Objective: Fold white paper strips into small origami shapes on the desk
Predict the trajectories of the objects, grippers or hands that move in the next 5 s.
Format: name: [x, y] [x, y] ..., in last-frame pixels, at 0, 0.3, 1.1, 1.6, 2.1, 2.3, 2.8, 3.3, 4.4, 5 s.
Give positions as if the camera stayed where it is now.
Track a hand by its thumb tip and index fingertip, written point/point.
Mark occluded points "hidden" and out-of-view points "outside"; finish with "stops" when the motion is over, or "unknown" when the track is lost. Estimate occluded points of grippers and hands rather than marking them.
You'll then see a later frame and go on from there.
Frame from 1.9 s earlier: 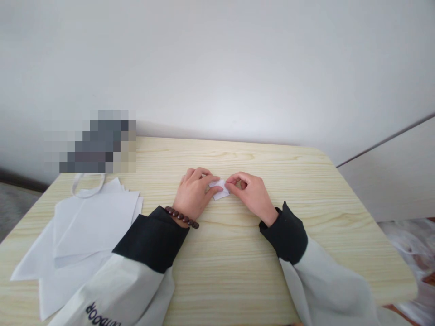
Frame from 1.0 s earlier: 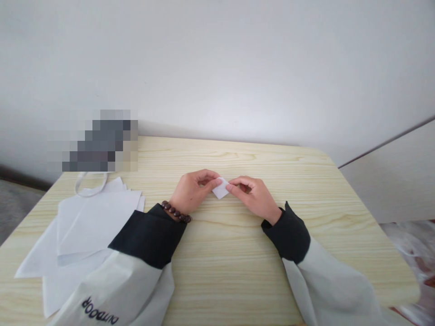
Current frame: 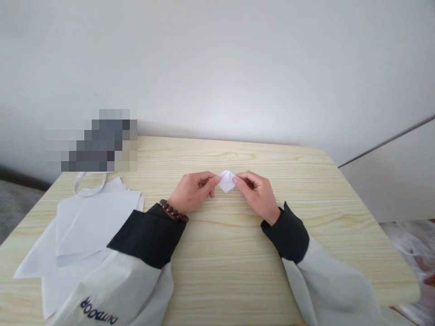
small folded white origami paper: [226, 181] [226, 179] [225, 183] [225, 185] [224, 189] [223, 191] [223, 196] [223, 195] [222, 184] [219, 183]
left hand: [221, 179]/[221, 189] [221, 177]/[223, 185] [221, 184]/[222, 180] [221, 185]/[223, 182] [221, 186]/[223, 187] [220, 187]/[220, 188] [218, 191]/[220, 192] [217, 196]/[219, 195] [223, 182]/[220, 179] [221, 181]/[216, 184]
right hand: [235, 180]/[232, 183] [234, 180]/[231, 182] [233, 185]/[232, 174] [232, 185]/[228, 182] [231, 187]/[228, 185] [228, 190]/[228, 190] [231, 192]/[227, 193] [235, 198]/[225, 196] [231, 182]/[231, 181] [228, 183]/[225, 184]

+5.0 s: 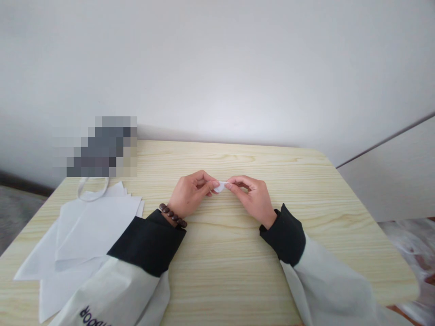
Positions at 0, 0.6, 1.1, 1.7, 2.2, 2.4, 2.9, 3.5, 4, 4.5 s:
left hand: [221, 184]/[216, 187] [221, 186]/[216, 188] [221, 186]/[216, 188] [220, 185]/[217, 188] [224, 190]/[217, 188] [224, 189]/[216, 186] [220, 180]/[221, 181] stops

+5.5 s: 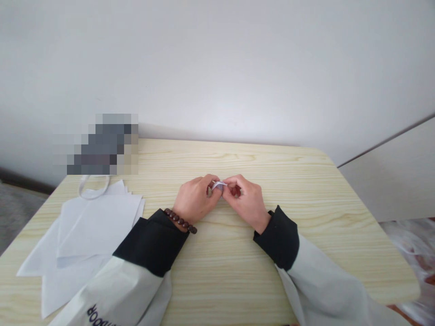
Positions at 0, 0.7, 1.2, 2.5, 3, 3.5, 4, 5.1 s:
small folded white origami paper: [220, 187] [221, 184] [221, 185] [221, 184] [221, 183] [223, 188] [222, 188] [221, 178]
left hand: [217, 188]/[219, 182] [221, 185]/[219, 179] [221, 186]/[220, 182] [222, 178]/[224, 179] [224, 188]/[223, 177] [225, 186]/[224, 185] [223, 184]/[223, 184] [214, 171]/[212, 172]
right hand: [224, 189]/[222, 186] [223, 188]/[223, 183] [226, 188]/[224, 182] [231, 186]/[221, 180] [234, 187]/[225, 181] [228, 186]/[225, 182] [227, 183]/[225, 183] [237, 175]/[235, 176]

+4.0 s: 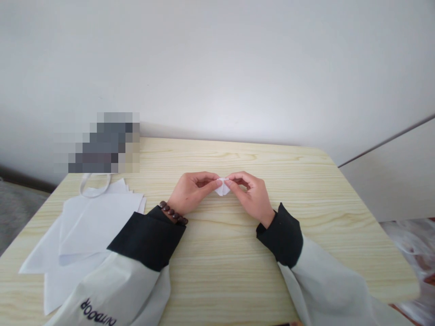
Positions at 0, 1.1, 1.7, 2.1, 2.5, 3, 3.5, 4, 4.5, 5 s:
small folded white origami paper: [222, 187] [222, 177] [223, 178] [224, 180] [220, 181] [221, 183] [220, 180] [217, 186] [220, 189] [221, 189]
left hand: [223, 182]/[223, 183] [214, 170]/[213, 171] [222, 188]/[224, 183] [221, 186]/[223, 183] [221, 187]/[220, 184] [222, 190]/[220, 190] [222, 187]/[219, 179] [218, 190]/[223, 183] [217, 188]/[219, 184] [216, 188]/[219, 190]
right hand: [227, 182]/[226, 182] [238, 174]/[236, 175] [237, 176]/[234, 176] [235, 177]/[233, 176] [225, 190]/[228, 185] [225, 190]/[228, 191] [226, 189]/[229, 189] [225, 194]/[226, 194] [229, 189]/[227, 193] [231, 185]/[227, 186]

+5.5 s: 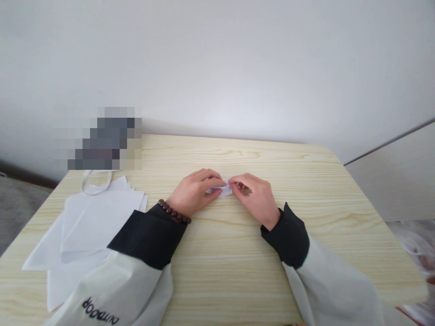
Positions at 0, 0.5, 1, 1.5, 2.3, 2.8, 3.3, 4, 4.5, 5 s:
left hand: [219, 188]/[227, 187] [218, 189]/[223, 187] [221, 190]/[224, 189] [220, 187]/[226, 187] [223, 185]/[227, 185] [223, 198]/[221, 185] [222, 194]/[220, 180] [223, 190]/[214, 189] stops
right hand: [234, 185]/[228, 186] [234, 186]/[230, 186] [233, 187]/[229, 186] [233, 188]/[229, 188] [226, 195]/[226, 186] [229, 193]/[232, 185] [236, 193]/[237, 191] [236, 192]/[239, 194] stops

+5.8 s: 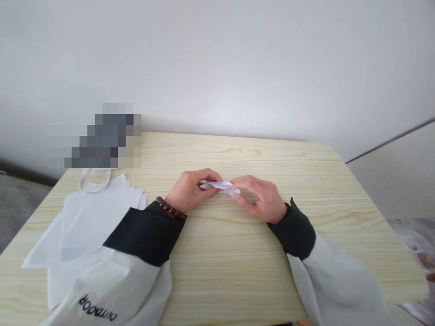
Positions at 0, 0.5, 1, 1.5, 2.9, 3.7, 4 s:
small folded white origami paper: [221, 187] [220, 188] [220, 192] [222, 189] [220, 203] [221, 204] [223, 194]
left hand: [221, 187]/[221, 185] [219, 190]/[221, 187] [226, 193]/[224, 189] [220, 181]/[220, 184] [221, 193]/[224, 195] [224, 193]/[224, 194] [228, 196]/[228, 188]
right hand: [234, 197]/[230, 192] [234, 188]/[232, 190] [234, 189]/[232, 191] [232, 191]/[231, 186] [232, 196]/[226, 194] [233, 193]/[230, 191] [236, 187]/[234, 187]

